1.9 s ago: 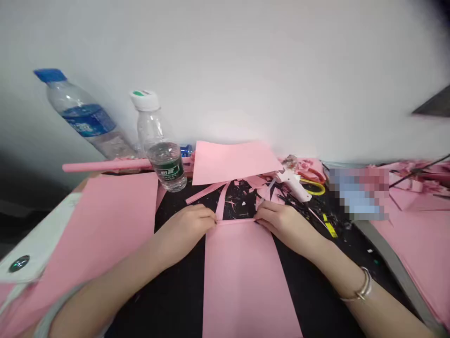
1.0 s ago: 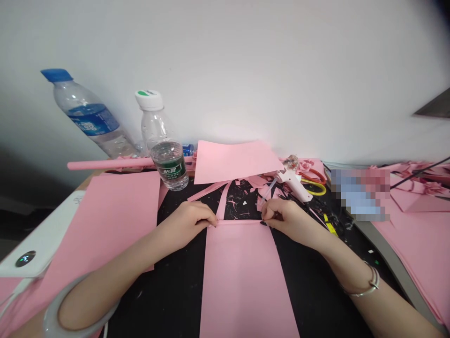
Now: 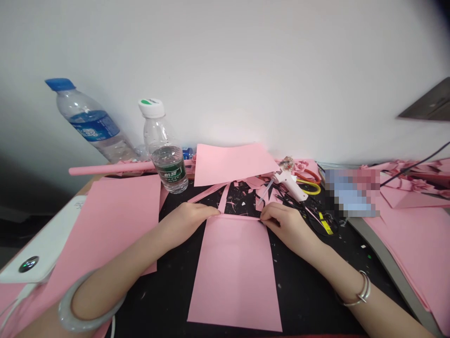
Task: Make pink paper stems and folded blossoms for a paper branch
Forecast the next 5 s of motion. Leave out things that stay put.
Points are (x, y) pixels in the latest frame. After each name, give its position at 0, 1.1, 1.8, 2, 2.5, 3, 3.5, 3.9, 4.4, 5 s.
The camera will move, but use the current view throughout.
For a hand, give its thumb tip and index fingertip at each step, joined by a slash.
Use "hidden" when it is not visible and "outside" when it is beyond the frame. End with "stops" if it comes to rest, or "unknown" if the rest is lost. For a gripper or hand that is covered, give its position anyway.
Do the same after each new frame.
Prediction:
pink paper sheet (rolled stem): (236, 267) (240, 260) (240, 261) (238, 263) (238, 265) (238, 266) (237, 268) (239, 268) (239, 273) (239, 275)
left hand: (211, 215)/(223, 217) (219, 210)/(225, 215) (218, 214)/(225, 219) (219, 215)/(225, 222) (218, 217)/(223, 222) (218, 217)/(226, 220) (218, 222)/(225, 228) (217, 224)/(223, 233) (218, 235)/(220, 244) (218, 233)/(225, 241)
right hand: (265, 218)/(264, 224) (260, 216)/(254, 218) (260, 219)/(258, 224) (260, 217)/(261, 224) (260, 223)/(260, 231) (261, 221)/(261, 229) (265, 226)/(261, 227) (263, 227)/(256, 233) (264, 232)/(265, 243) (263, 235)/(265, 243)

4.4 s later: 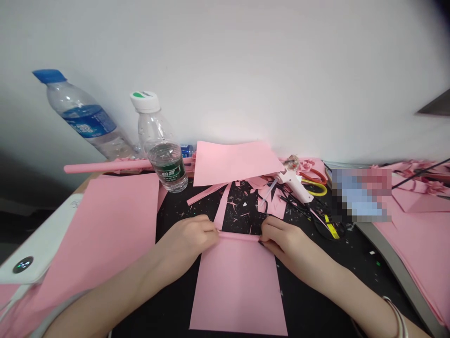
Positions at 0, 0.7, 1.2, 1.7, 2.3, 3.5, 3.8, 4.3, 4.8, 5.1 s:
pink paper sheet (rolled stem): (238, 279) (239, 281) (239, 273) (239, 258) (239, 260) stops
left hand: (217, 239)/(219, 247) (217, 236)/(224, 244) (218, 232)/(225, 238) unknown
right hand: (266, 236)/(267, 247) (264, 238)/(267, 247) (266, 235)/(263, 240) (269, 229)/(267, 238) (271, 231)/(272, 240) (270, 236)/(262, 239) (271, 235)/(261, 235) (269, 237)/(263, 242) stops

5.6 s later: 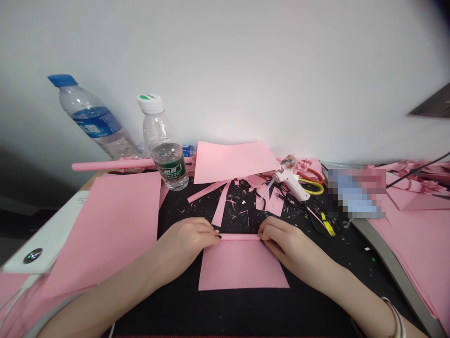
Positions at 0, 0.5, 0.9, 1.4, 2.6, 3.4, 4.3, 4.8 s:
pink paper sheet (rolled stem): (241, 259) (241, 264) (241, 267) (242, 233) (239, 223) (237, 224) (241, 225) (239, 216)
left hand: (216, 238)/(222, 248) (215, 246)/(221, 254) (219, 244)/(228, 249) (223, 216)/(231, 225) (221, 206)/(228, 212) (219, 214)/(225, 218) (217, 217)/(230, 219) (225, 209)/(230, 203)
right hand: (267, 237)/(264, 247) (265, 242)/(257, 247) (260, 242)/(254, 246) (260, 219)/(256, 225) (256, 212)/(251, 217) (258, 218)/(248, 220) (265, 216)/(265, 218) (262, 209)/(265, 212)

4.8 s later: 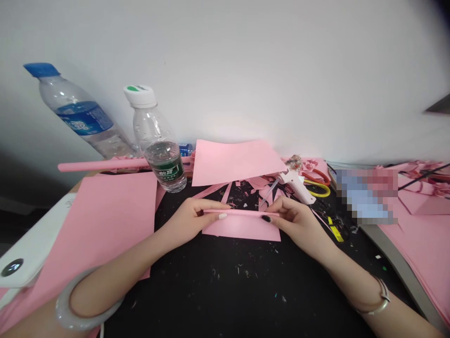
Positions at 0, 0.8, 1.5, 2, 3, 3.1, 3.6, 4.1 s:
pink paper sheet (rolled stem): (241, 223) (242, 221) (242, 226) (241, 236) (233, 232) (233, 232) (232, 232) (226, 217)
left hand: (226, 215)/(231, 207) (225, 219)/(232, 212) (228, 230)/(238, 224) (235, 237)/(230, 238) (227, 230)/(221, 232) (228, 231)/(220, 233) (226, 230)/(219, 233) (219, 216)/(217, 219)
right hand: (266, 215)/(269, 218) (264, 216)/(261, 215) (262, 227)/(256, 224) (257, 240)/(249, 240) (257, 242)/(246, 236) (257, 240)/(248, 236) (254, 237)/(242, 234) (275, 239)/(257, 222)

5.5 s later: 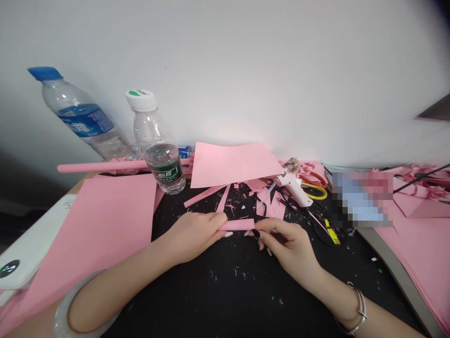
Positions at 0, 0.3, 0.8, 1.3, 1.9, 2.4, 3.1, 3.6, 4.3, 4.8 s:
pink paper sheet (rolled stem): (228, 225) (228, 220) (233, 227) (231, 218) (237, 216) (237, 214) (233, 210) (238, 218) (216, 219) (206, 224)
left hand: (225, 231)/(218, 231) (221, 222)/(215, 226) (226, 231)/(222, 232) (222, 222)/(220, 220) (219, 215)/(217, 217) (221, 217)/(230, 207) (218, 214)/(228, 203) (220, 216)/(233, 207) (216, 205)/(222, 225) (220, 216)/(197, 234)
right hand: (261, 231)/(254, 232) (257, 234)/(249, 222) (258, 232)/(260, 240) (259, 227)/(253, 217) (267, 223)/(263, 222) (266, 219)/(264, 217) (263, 223)/(259, 211) (264, 225)/(265, 226) (256, 227)/(257, 234) (270, 230)/(266, 213)

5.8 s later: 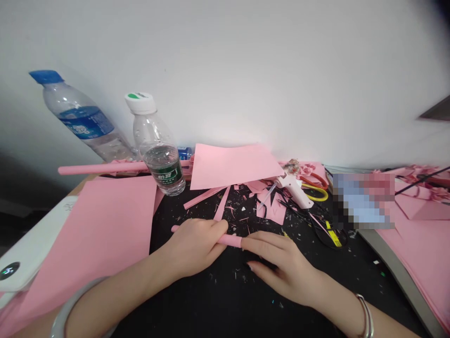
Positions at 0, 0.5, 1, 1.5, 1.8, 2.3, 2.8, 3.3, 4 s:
pink paper sheet (rolled stem): (212, 237) (230, 239) (235, 217) (236, 219) (236, 220) (234, 218) (233, 219) (236, 232) (229, 234)
left hand: (220, 237)/(217, 243) (233, 242)/(224, 244) (222, 216)/(219, 224) (224, 221)/(218, 231) (224, 220)/(216, 232) (223, 220)/(227, 215) (224, 223)/(231, 215) (229, 236)/(241, 222) (228, 238)/(220, 246)
right hand: (253, 261)/(236, 246) (260, 241)/(262, 250) (266, 221)/(262, 224) (270, 222)/(264, 222) (273, 229)/(263, 222) (266, 218)/(259, 226) (268, 217)/(262, 226) (264, 234)/(259, 237) (257, 248)/(246, 244)

